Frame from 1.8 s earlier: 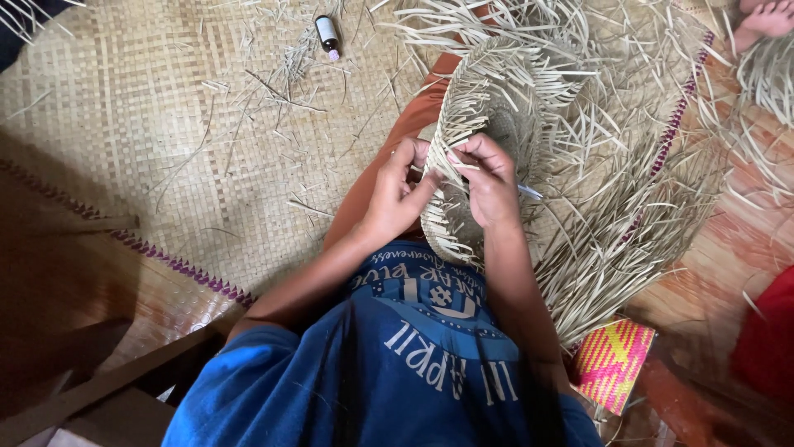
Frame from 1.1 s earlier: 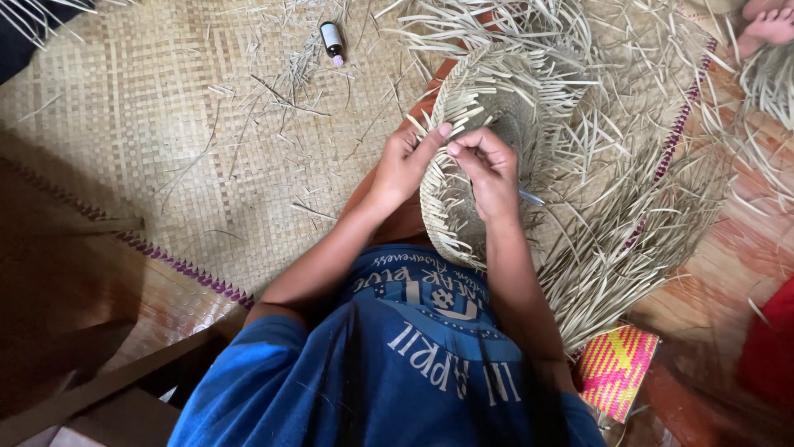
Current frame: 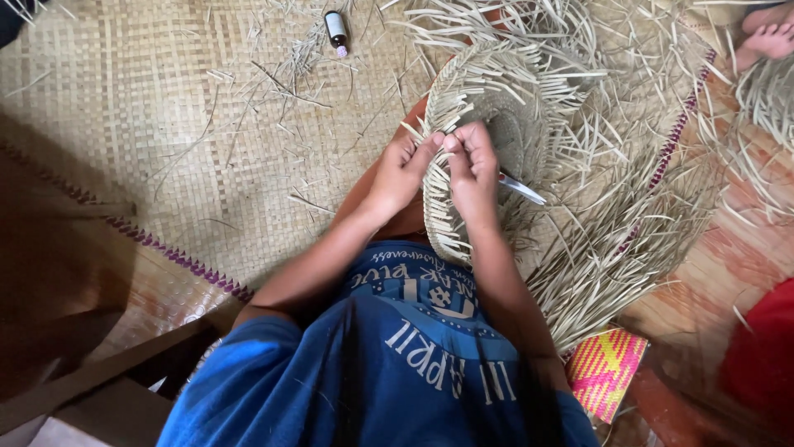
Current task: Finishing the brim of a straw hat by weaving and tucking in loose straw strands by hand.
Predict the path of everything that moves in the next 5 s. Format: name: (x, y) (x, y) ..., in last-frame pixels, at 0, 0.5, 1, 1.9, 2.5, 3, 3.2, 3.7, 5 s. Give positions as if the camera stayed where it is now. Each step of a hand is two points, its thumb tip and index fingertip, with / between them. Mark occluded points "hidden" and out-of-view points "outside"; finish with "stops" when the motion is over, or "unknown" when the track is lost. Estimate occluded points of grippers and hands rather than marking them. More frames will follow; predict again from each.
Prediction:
woven straw hat with frayed brim: (490, 149) (481, 150) (477, 156) (498, 172) (500, 173) (498, 170) (490, 171) stops
left hand: (435, 146)/(432, 120) (444, 143)/(447, 131) (448, 107)/(454, 123) (467, 143)/(463, 153) (464, 137)/(458, 157) (474, 162)/(460, 153) (462, 157)/(448, 153) (463, 154)/(456, 165) (463, 147)/(452, 164)
right hand: (450, 136)/(450, 146) (447, 128)/(447, 135) (456, 124)/(453, 132) (486, 135)/(486, 145) (492, 131)/(492, 141) (482, 135)/(484, 135) (474, 142)/(476, 135) (477, 134)/(475, 147) (474, 130)/(477, 139)

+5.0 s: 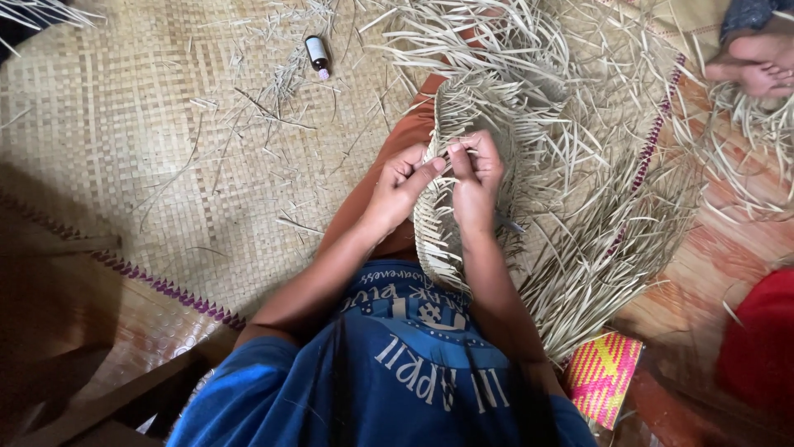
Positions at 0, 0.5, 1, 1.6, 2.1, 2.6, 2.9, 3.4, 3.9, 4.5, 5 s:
left hand: (445, 158)/(436, 175) (450, 165)/(445, 171) (447, 157)/(444, 173) (451, 161)/(430, 179) (447, 146)/(437, 165) (442, 146)/(432, 166) (462, 193)/(443, 177) (422, 182)/(426, 185) (432, 200)/(430, 179) (428, 175)/(418, 181) (426, 171)/(417, 182)
right hand: (457, 140)/(461, 149) (451, 142)/(455, 142) (461, 140)/(467, 142) (457, 140)/(457, 142) (457, 138)/(456, 144) (465, 131)/(465, 138) (477, 150)/(465, 162) (452, 167)/(457, 168) (447, 160)/(458, 167) (440, 164)/(447, 169) (444, 156)/(448, 162)

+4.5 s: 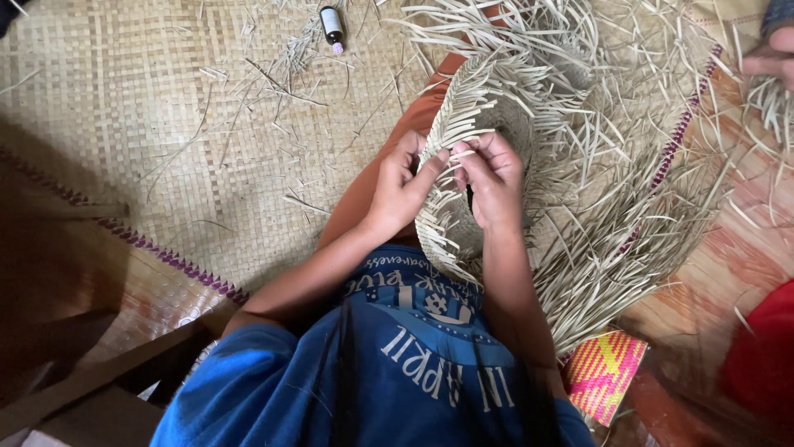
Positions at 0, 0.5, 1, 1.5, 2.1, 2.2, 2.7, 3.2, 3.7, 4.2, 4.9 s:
woven straw hat with frayed brim: (476, 166) (477, 164) (475, 162) (477, 161) (470, 155) stops
left hand: (446, 155)/(435, 161) (445, 151)/(434, 162) (442, 139)/(442, 164) (445, 159)/(440, 169) (440, 171)/(449, 169) (441, 171)/(447, 177) (440, 174)/(431, 188) (422, 133)/(436, 142) (446, 158)/(430, 162) (432, 138)/(424, 164) (425, 132)/(429, 144)
right hand: (459, 145)/(466, 150) (464, 136)/(468, 143) (465, 135)/(466, 144) (460, 130)/(462, 141) (450, 140)/(455, 145) (453, 139)/(455, 144) (449, 145)/(452, 150) (438, 145)/(446, 142) (449, 140)/(452, 144) (452, 137)/(451, 143) (439, 143)/(445, 142)

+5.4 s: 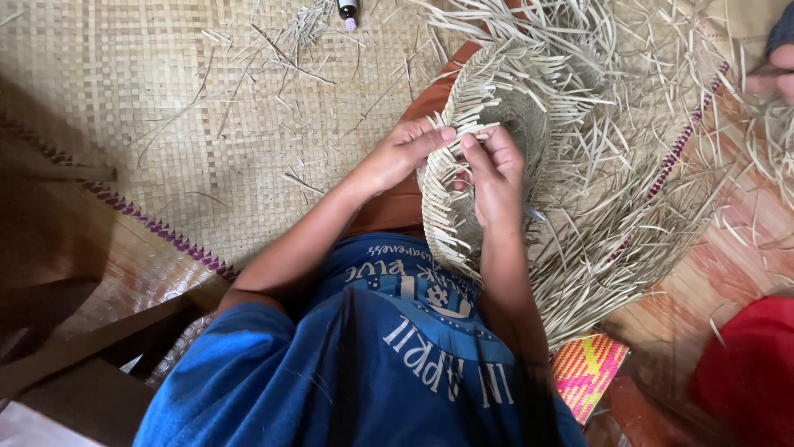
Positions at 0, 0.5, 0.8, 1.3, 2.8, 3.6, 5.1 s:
woven straw hat with frayed brim: (486, 156) (491, 156) (493, 155) (479, 161) (479, 159) (482, 165) (514, 166)
left hand: (447, 131)/(441, 151) (461, 142)/(445, 160) (448, 133)/(445, 147) (429, 165)/(430, 129) (452, 171)/(440, 161) (450, 164)/(438, 157) (493, 165)/(474, 174)
right hand: (468, 135)/(469, 140) (475, 129)/(479, 135) (463, 124)/(468, 130) (430, 149)/(434, 149) (451, 151)/(456, 148) (472, 139)/(471, 147) (487, 142)/(490, 147)

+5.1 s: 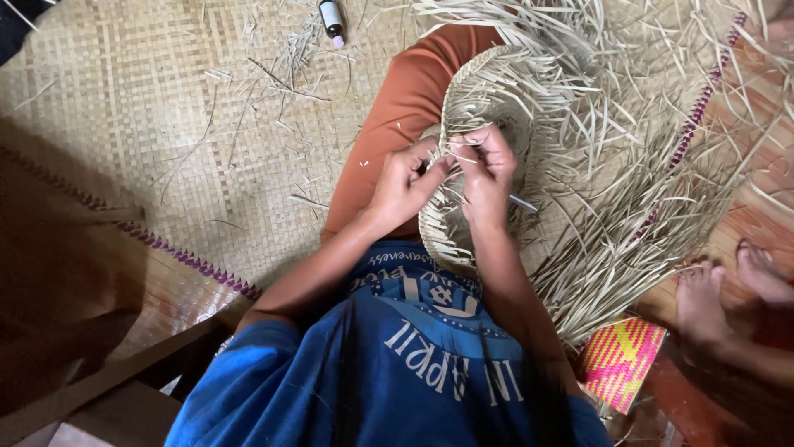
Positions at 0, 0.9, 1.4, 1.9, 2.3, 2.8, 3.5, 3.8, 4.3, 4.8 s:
woven straw hat with frayed brim: (484, 156) (473, 111) (485, 143) (479, 147) (474, 145) (472, 142) (475, 148) (478, 145) stops
metal scissors: (521, 202) (494, 127) (484, 167) (483, 158) hidden hidden hidden hidden hidden hidden
left hand: (458, 159)/(441, 172) (410, 138)/(415, 137) (410, 148)/(404, 159) (444, 162)/(429, 157) (444, 169)/(432, 163) (439, 168)/(427, 166) (444, 165)/(436, 165) (440, 167)/(433, 165) (444, 164)/(438, 165) (444, 153)/(444, 154)
right hand: (458, 138)/(461, 142) (510, 126)/(521, 118) (489, 164)/(515, 164) (502, 143)/(501, 144) (454, 151)/(460, 146) (448, 151)/(451, 149) (440, 152)/(454, 161) (448, 149)/(462, 143) (458, 145)/(465, 148) (462, 142)/(466, 143)

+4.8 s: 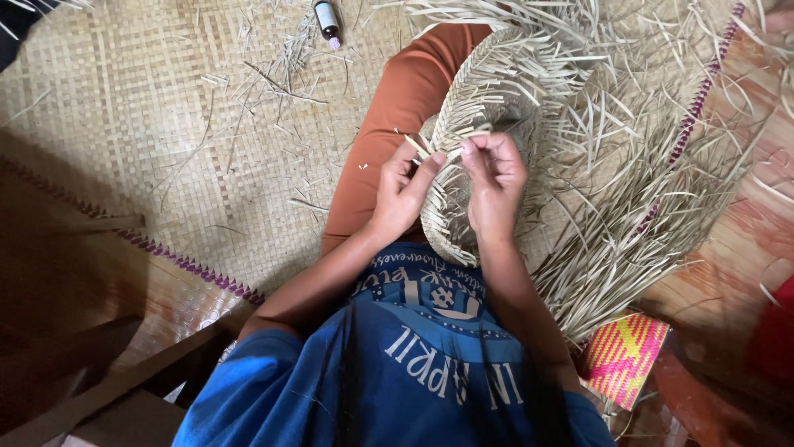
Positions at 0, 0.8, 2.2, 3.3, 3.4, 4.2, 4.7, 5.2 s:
woven straw hat with frayed brim: (486, 144) (488, 151) (458, 149) (452, 145) (449, 144) (438, 153) (451, 156) (456, 160)
left hand: (446, 156)/(447, 157) (430, 132)/(429, 143) (416, 92)/(413, 107) (402, 133)/(406, 140) (399, 128)/(402, 138) (407, 149)/(402, 128) (420, 172)/(416, 144) (433, 176)/(417, 176)
right hand: (465, 143)/(470, 144) (436, 120)/(451, 125) (437, 77)/(444, 84) (443, 100)/(441, 104) (447, 116)/(439, 121) (444, 150)/(442, 154) (440, 131)/(444, 124) (434, 150)/(441, 152)

